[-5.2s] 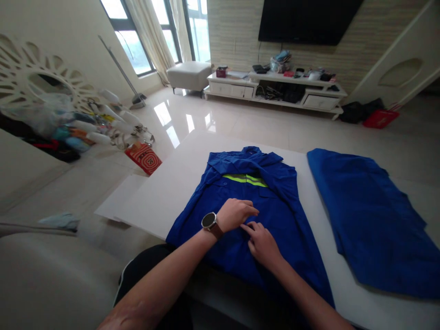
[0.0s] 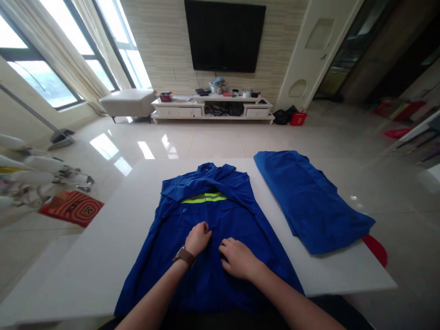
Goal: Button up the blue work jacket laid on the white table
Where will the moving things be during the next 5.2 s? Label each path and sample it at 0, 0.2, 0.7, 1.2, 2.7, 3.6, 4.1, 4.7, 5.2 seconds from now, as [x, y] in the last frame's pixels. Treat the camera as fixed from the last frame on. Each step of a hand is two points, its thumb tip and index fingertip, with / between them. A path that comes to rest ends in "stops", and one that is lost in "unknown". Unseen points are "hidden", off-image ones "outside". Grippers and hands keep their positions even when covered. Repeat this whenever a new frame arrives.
blue work jacket with reflective stripes: [208, 224] [210, 224] [216, 227] [220, 227] [223, 229] [222, 235] [224, 232] [222, 237] [223, 239]
left hand: [210, 232]/[208, 233] [213, 233]/[211, 233] [215, 236]/[220, 237] [221, 243]/[220, 239] [218, 240]/[225, 241] [200, 227]/[199, 222] [215, 226]/[226, 220] [168, 219]/[172, 208] [193, 222]/[196, 213]
right hand: [222, 260]/[220, 256] [221, 258]/[215, 247] [220, 248]/[215, 241] [226, 244]/[222, 247] [229, 234]/[226, 236] [228, 234]/[225, 228] [228, 230]/[220, 220] [249, 210]/[251, 199] [322, 192]/[323, 193]

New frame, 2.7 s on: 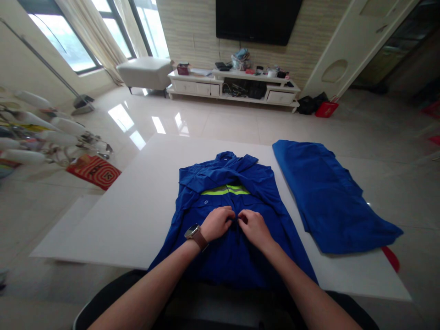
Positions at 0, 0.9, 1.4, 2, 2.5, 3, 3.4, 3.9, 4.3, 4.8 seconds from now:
blue work jacket with reflective stripes: [231, 213] [229, 218] [231, 215] [229, 219] [231, 222] [230, 224] [226, 221] [229, 219] stops
left hand: [230, 222]/[236, 224] [211, 207]/[210, 202] [228, 209]/[241, 204] [182, 194]/[186, 184] [205, 201]/[209, 193] [138, 180]/[103, 173] [209, 237]/[209, 205] [205, 232]/[211, 199] [224, 223]/[227, 204] [230, 208]/[230, 205]
right hand: [241, 218]/[237, 219] [240, 218]/[237, 212] [241, 214]/[233, 204] [267, 199]/[270, 188] [354, 192]/[354, 193] [270, 207]/[268, 201] [255, 232]/[242, 217] [236, 233]/[241, 237] [240, 218]/[241, 211] [237, 207]/[240, 210]

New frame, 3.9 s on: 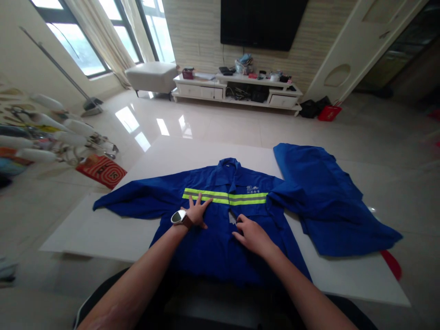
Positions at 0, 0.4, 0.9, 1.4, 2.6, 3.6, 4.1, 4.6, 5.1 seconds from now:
blue work jacket with reflective stripes: [229, 218] [231, 218] [230, 217] [231, 218] [231, 220] [218, 206] [218, 208] [217, 225] [217, 234]
left hand: [205, 230]/[212, 199] [224, 222]/[227, 205] [229, 208]/[230, 205] [230, 209]/[234, 209] [205, 246]/[201, 208] [204, 277]/[209, 243] [197, 270]/[198, 260] [91, 264]/[101, 263] outside/[126, 326]
right hand: [235, 232]/[240, 236] [240, 218]/[241, 211] [237, 207]/[239, 210] [239, 207]/[237, 208] [249, 248]/[250, 215] [246, 260]/[244, 239] [255, 257]/[249, 251] [370, 281]/[349, 265] outside/[337, 326]

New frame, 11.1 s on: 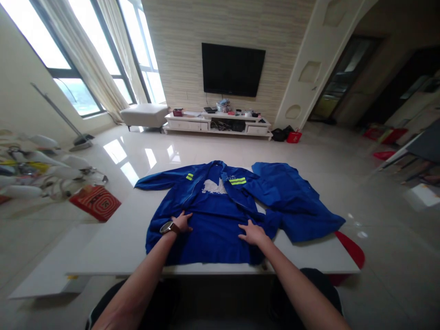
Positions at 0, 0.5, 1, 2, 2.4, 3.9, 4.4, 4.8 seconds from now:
left hand: [190, 230]/[191, 215] [195, 239]/[199, 219] [211, 258]/[212, 224] [173, 217]/[171, 212] [175, 210]/[174, 207] unknown
right hand: [240, 236]/[239, 225] [256, 227]/[256, 219] [240, 253]/[230, 224] [255, 221]/[257, 217] [252, 221]/[254, 216] [255, 206]/[256, 198] [241, 219]/[237, 207] [236, 252]/[224, 232]

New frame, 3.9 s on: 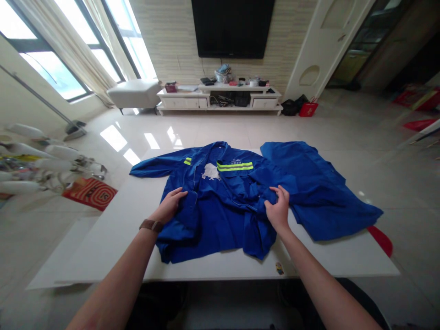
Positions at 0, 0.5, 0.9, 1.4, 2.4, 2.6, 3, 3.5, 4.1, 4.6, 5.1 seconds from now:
right hand: [269, 200]/[270, 189] [252, 217]/[246, 201] [246, 253]/[231, 229] [255, 208]/[251, 209] [256, 202]/[261, 192] [254, 201]/[250, 194] [248, 201]/[251, 206] [253, 197]/[255, 199] [236, 213]/[236, 213] [235, 213]/[234, 216] [234, 219]/[234, 218]

